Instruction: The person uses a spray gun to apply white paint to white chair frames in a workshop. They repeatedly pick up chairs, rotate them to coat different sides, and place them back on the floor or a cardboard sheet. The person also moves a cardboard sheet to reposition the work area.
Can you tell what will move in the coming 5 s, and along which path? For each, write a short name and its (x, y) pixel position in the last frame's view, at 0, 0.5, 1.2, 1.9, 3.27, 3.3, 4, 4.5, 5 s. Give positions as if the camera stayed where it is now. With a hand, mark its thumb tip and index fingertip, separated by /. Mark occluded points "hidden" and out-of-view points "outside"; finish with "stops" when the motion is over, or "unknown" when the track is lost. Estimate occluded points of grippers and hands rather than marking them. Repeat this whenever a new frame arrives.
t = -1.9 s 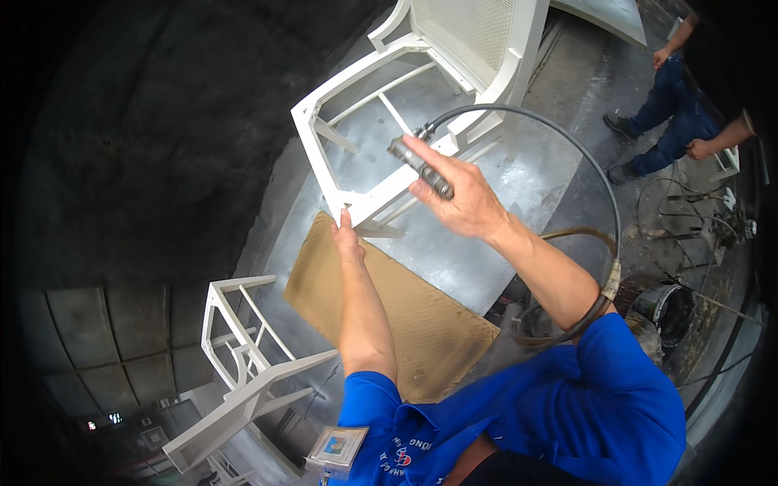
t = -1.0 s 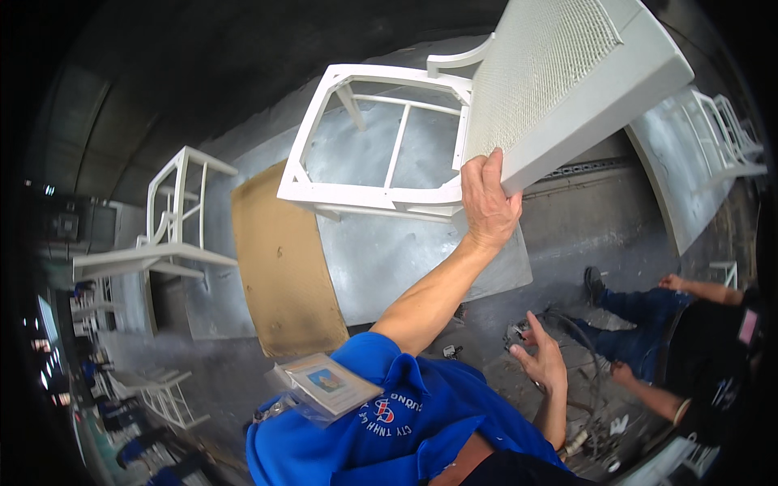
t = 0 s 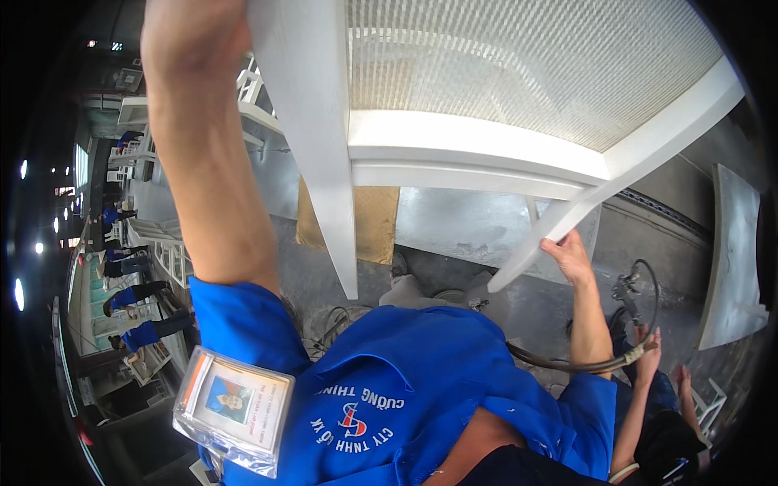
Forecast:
white cane-back chair frame: (468, 140) (411, 126) (336, 155) (357, 145) (334, 127) (342, 128) (355, 136) (361, 134) (361, 134)
metal spray gun with hose: (626, 292) (597, 296) (498, 306) (515, 305) (530, 342) (531, 343) (495, 322) (525, 318) (506, 347)
right hand: (535, 240)/(546, 220) (439, 290)/(476, 251) (363, 256)/(394, 232) (357, 220)/(382, 214) (363, 81)/(380, 98) (370, 81)/(387, 99) (494, 121)/(515, 132) (517, 248)/(549, 237) (496, 363)/(510, 355)

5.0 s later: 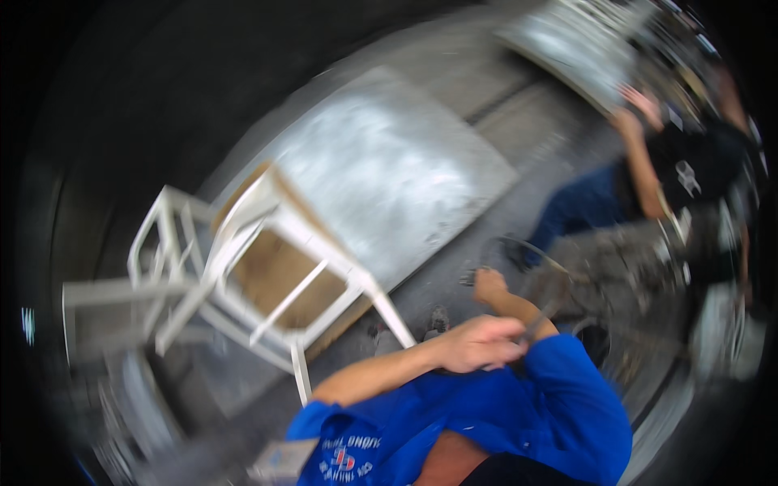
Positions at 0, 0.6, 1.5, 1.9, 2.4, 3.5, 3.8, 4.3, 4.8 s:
metal spray gun with hose: (474, 278) (511, 186) (183, 18) (111, 99) (192, 188) (212, 214) (223, 197) (189, 207) (143, 267)
left hand: (516, 351)/(513, 352) (567, 364)/(562, 349) (353, 381)/(351, 361) (274, 373)/(269, 354) (253, 360)/(246, 341) (271, 354)/(273, 338) (261, 350)/(262, 342) (267, 357)/(260, 340) (320, 380)/(311, 367)
right hand: (481, 292)/(483, 280) (504, 187)/(503, 184) (164, 33)/outside (102, 118)/(112, 83) (189, 199)/(187, 182) (209, 224)/(209, 210) (219, 206)/(220, 190) (185, 217)/(187, 201) (144, 288)/(139, 242)

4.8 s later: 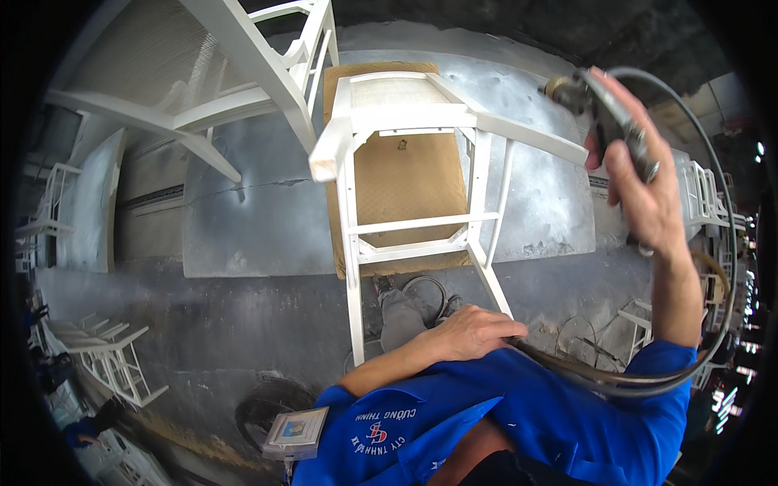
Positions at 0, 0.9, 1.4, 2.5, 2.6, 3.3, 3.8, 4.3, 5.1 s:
metal spray gun with hose: (602, 112) (502, 248) (563, 250) (602, 239) (594, 247) (603, 230) (593, 264) (592, 322) (599, 335)
left hand: (504, 344)/(521, 331) (462, 392)/(471, 379) (463, 396)/(474, 385) (577, 371)/(580, 356) (583, 368)/(584, 353) (588, 359)/(588, 345) (584, 359)/(587, 344) (566, 371)/(573, 358) (514, 409)/(526, 399)
right hand: (604, 141)/(592, 71) (492, 266)/(496, 215) (548, 258)/(566, 220) (600, 249)/(600, 223) (593, 254)/(592, 228) (603, 242)/(600, 218) (593, 272)/(590, 249) (592, 332)/(589, 306) (589, 344)/(599, 313)

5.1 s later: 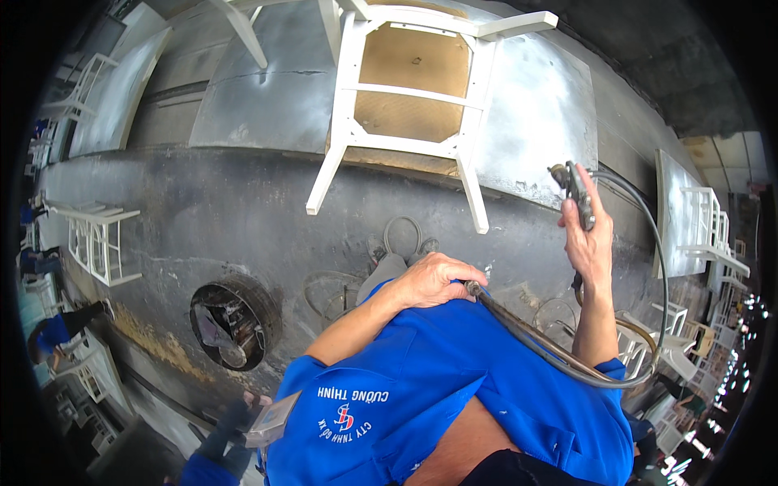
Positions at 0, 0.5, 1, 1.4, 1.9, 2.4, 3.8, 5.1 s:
metal spray gun with hose: (575, 192) (493, 136) (542, 204) (368, 190) (389, 163) (408, 199) (287, 204) (262, 124)
left hand: (467, 296)/(483, 283) (475, 300)/(489, 284) (460, 301)/(474, 287) (359, 287)/(372, 270) (315, 272)/(330, 259) (327, 292)/(343, 276) (224, 240)/(235, 234) (187, 207)/(192, 194)
right hand: (563, 198)/(573, 165) (487, 157)/(476, 107) (526, 216)/(535, 181) (360, 205)/(368, 167) (367, 175)/(392, 138) (397, 201)/(418, 184) (279, 206)/(303, 184) (257, 130)/(269, 104)

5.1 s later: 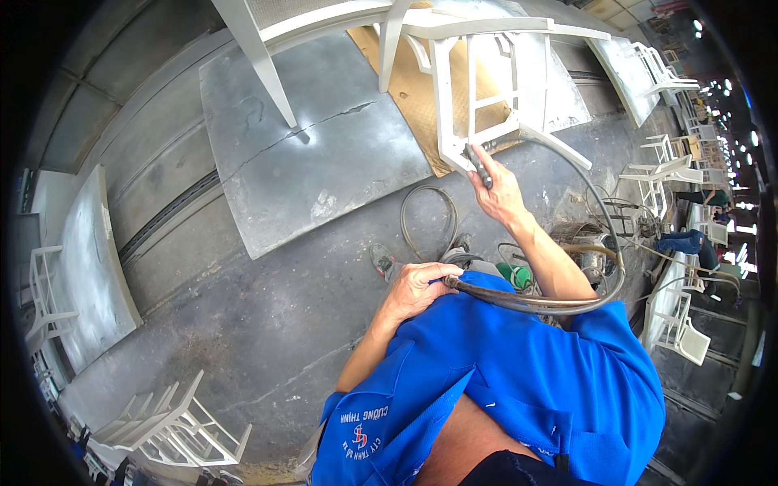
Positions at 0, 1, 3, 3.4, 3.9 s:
white cane-back chair frame: (474, 73) (474, 73) (453, 91) (494, 82) (492, 71)
metal spray gun with hose: (479, 165) (565, 183) hidden (612, 112) (609, 124)
left hand: (453, 289)/(460, 271) (484, 279)/(497, 264) (473, 209)/(467, 223) (471, 207)/(471, 220) (461, 237)/(453, 230)
right hand: (470, 174)/(474, 144) (558, 191)/(569, 164) (638, 93)/(630, 76) (595, 18)/(581, 19) (606, 81)/(596, 74)

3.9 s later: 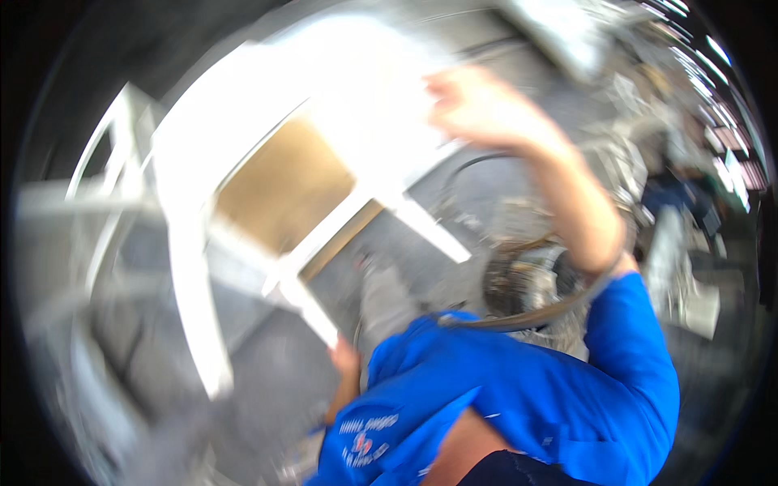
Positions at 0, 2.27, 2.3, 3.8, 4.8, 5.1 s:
white cane-back chair frame: (274, 176) (465, 10) (472, 8) (447, 20) stops
metal spray gun with hose: (447, 209) (538, 115) (535, 106) hidden (367, 188) (365, 193)
left hand: (345, 341)/(336, 335) outside outside (541, 224)/(528, 219) (427, 255)/(408, 243) (377, 351)/(369, 334)
right hand: (423, 117)/(410, 102) (527, 75)/(529, 61) (531, 74)/(534, 60) (458, 171)/(442, 133) (361, 199)/(368, 189) (363, 206)/(369, 193)

